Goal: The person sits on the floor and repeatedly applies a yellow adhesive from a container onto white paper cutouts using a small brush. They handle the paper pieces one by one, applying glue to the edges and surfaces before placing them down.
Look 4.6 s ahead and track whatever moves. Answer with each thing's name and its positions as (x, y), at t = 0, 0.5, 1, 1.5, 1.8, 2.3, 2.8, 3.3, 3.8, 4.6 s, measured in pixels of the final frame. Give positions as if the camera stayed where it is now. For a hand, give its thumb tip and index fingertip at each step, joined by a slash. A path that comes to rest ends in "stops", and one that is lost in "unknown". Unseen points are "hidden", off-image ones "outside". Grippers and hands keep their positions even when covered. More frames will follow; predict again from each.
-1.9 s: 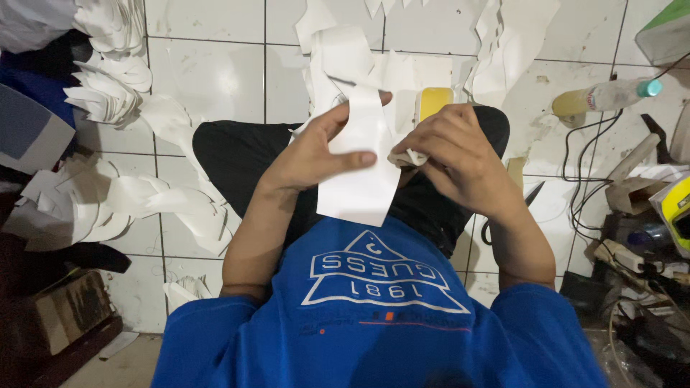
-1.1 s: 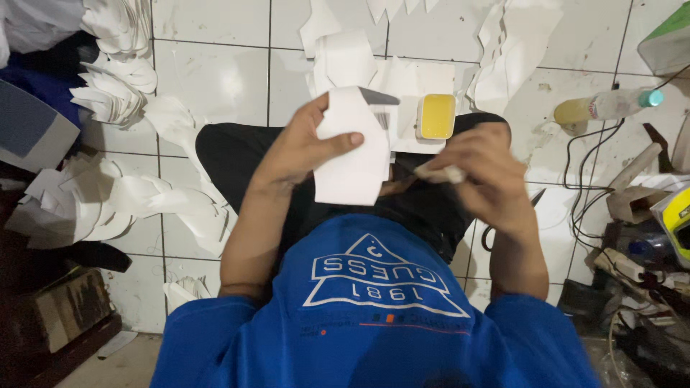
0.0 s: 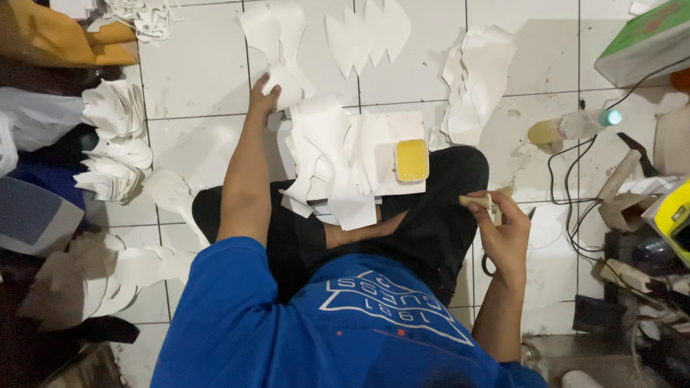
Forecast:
small glue brush: (477, 202) (437, 173) (415, 152) (422, 178) (422, 186) (427, 187) (427, 185) (430, 185) (435, 180) (439, 177)
white paper cutout: (272, 59) (261, 149) stops
white paper cutout: (332, 156) (332, 156) (332, 156) (318, 195) (310, 204) (249, 335) hidden (193, 384) (246, 317) (317, 226)
left hand: (279, 83)/(268, 73) (321, 132)/(304, 138) (337, 144)/(309, 130) (324, 141)/(320, 146) (323, 142)/(317, 151) (311, 165)/(303, 156) (309, 187)/(303, 180) (308, 192)/(306, 184) (332, 203)/(329, 203) (353, 167)/(330, 149)
right hand: (468, 204)/(471, 198) (428, 175)/(437, 167) (411, 156)/(415, 151) (418, 181)/(424, 175) (415, 189)/(424, 183) (416, 190)/(428, 185) (417, 187)/(428, 181) (420, 188)/(431, 182) (423, 182)/(436, 177) (426, 177)/(440, 173)

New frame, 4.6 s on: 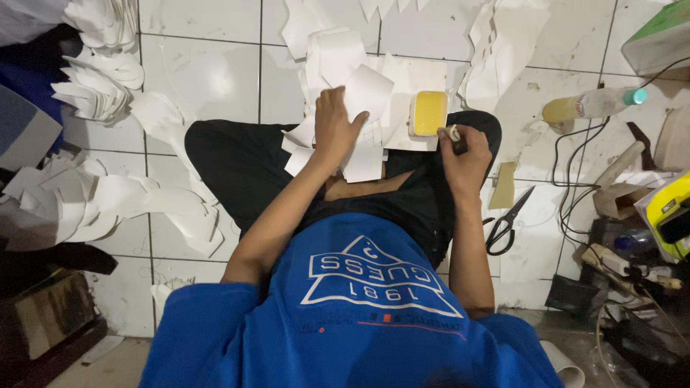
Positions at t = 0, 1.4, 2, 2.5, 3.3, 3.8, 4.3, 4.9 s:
small glue brush: (453, 134) (437, 154) (431, 142) (407, 199) (433, 148) (411, 148) (411, 190) (414, 165)
white paper cutout: (363, 108) (356, 141) (355, 136) (345, 121) (373, 130) (376, 133) (364, 134) (363, 179)
left hand: (365, 113)/(343, 90) (393, 163)/(345, 118) (391, 164)/(364, 117) (375, 141)/(353, 114) (371, 169)/(373, 147) (371, 159)/(372, 152) (359, 134)/(360, 137) (364, 165)/(371, 144)
right hand: (439, 132)/(454, 129) (418, 153)/(430, 146) (417, 141)/(426, 135) (399, 201)/(397, 192) (419, 159)/(431, 141) (397, 154)/(406, 147) (398, 196)/(402, 184) (400, 175)/(407, 163)

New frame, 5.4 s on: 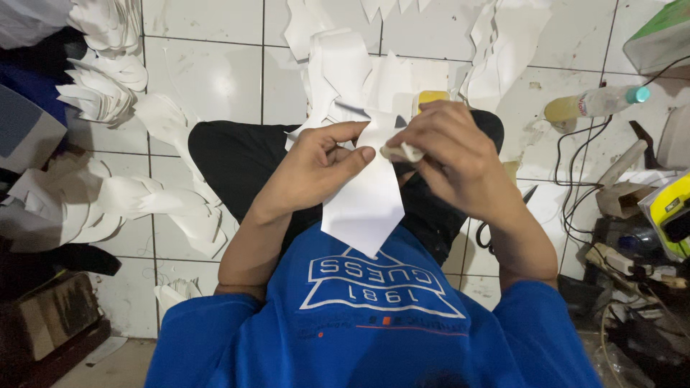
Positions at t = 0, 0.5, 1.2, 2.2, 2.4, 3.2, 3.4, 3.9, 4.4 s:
small glue brush: (401, 153) (408, 149) (410, 167) (495, 128) (502, 122) (459, 111) (445, 116) (442, 110) (431, 111)
white paper cutout: (367, 183) (363, 168) (360, 161) outside outside (288, 21) stops
left hand: (371, 156)/(382, 132) (376, 171)/(386, 121) (369, 148)/(375, 97) unknown
right hand: (398, 153)/(398, 144) (405, 146)/(397, 138) (404, 161)/(398, 156) (485, 124)/(485, 125) (493, 119)/(494, 121) (448, 114)/(463, 103) (435, 117)/(449, 111) (434, 112)/(444, 107) (430, 116)/(434, 109)

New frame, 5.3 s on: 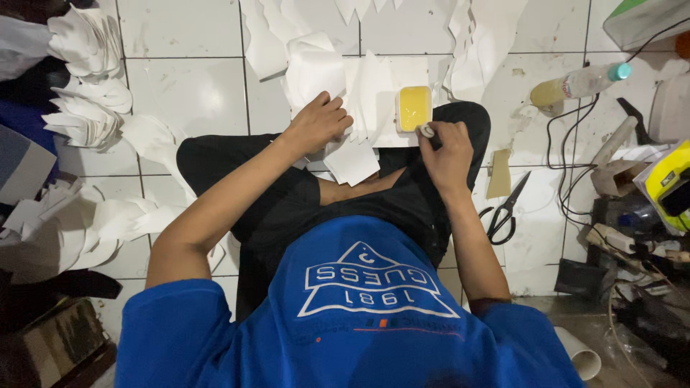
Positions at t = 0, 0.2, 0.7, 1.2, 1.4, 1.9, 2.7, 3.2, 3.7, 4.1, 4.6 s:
small glue brush: (426, 130) (426, 133) (419, 134) (427, 125) (438, 116) (418, 157) (399, 163) (469, 116) (439, 207) (379, 195) (413, 115)
white paper cutout: (327, 108) (316, 120) (276, 109) (278, 103) (279, 100) (338, 138) (332, 129) (325, 119) (319, 96) (329, 95) (337, 109)
left hand: (342, 139)/(339, 127) (323, 155)/(313, 151) (277, 137)/(276, 103) (288, 104)/(279, 90) (284, 97)/(292, 89) (345, 145)/(348, 151) (340, 139)/(344, 154) (336, 142)/(339, 125) (315, 98)/(322, 103) (307, 109)/(328, 97) (359, 165)/(352, 134)
right hand: (418, 134)/(428, 129) (420, 134)/(429, 129) (412, 138)/(424, 131) (418, 130)/(429, 123) (433, 123)/(441, 113) (397, 156)/(409, 150) (387, 160)/(391, 153) (442, 131)/(449, 127) (435, 217)/(436, 211) (371, 211)/(370, 198) (399, 121)/(412, 112)

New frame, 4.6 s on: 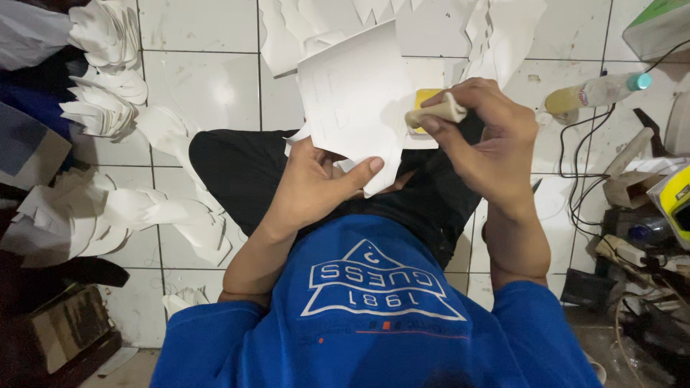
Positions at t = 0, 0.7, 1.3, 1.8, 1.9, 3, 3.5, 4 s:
small glue brush: (436, 112) (413, 153) (406, 224) (430, 193) (453, 138) (423, 206) (423, 144) (403, 131)
white paper cutout: (358, 102) (355, 92) (349, 80) (337, 76) (336, 78) (351, 91) (366, 134) (370, 152)
left hand: (376, 160)/(370, 129) (377, 146)/(373, 139) (366, 119)/(359, 103) (352, 129)/(349, 99) (346, 127)/(343, 98) (346, 95)/(338, 75) (364, 146)/(366, 118) (369, 147)/(376, 121)
right hand: (421, 117)/(434, 108) (402, 156)/(408, 145) (405, 230)/(397, 218) (419, 194)/(417, 180) (442, 149)/(443, 134) (432, 217)/(417, 206) (408, 158)/(416, 144) (394, 140)/(399, 129)

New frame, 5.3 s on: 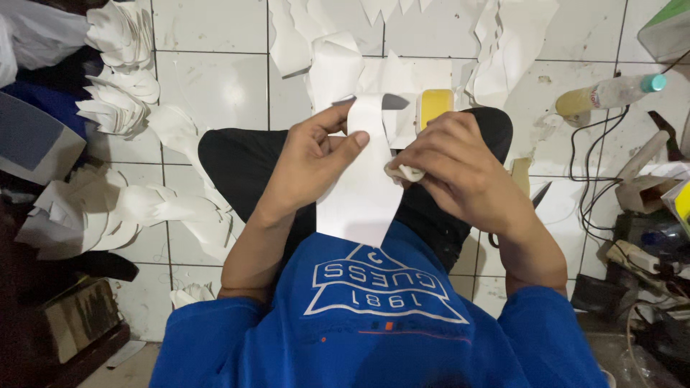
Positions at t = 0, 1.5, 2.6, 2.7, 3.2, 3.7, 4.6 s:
small glue brush: (404, 171) (412, 160) (503, 154) (491, 150) (496, 122) (504, 93) (459, 107)
white paper cutout: (363, 172) (369, 160) (256, 103) (233, 72) outside (263, 25) (275, 40)
left hand: (364, 136)/(371, 106) (380, 160)/(380, 106) (252, 80)/(239, 52) (223, 49)/(209, 29) outside (267, 52)/(241, 43) (397, 145)/(392, 120)
right hand: (410, 166)/(401, 155) (416, 152)/(402, 150) (489, 147)/(497, 146) (478, 143)/(486, 141) (489, 120)/(490, 119) (495, 100)/(511, 88) (457, 104)/(461, 105)

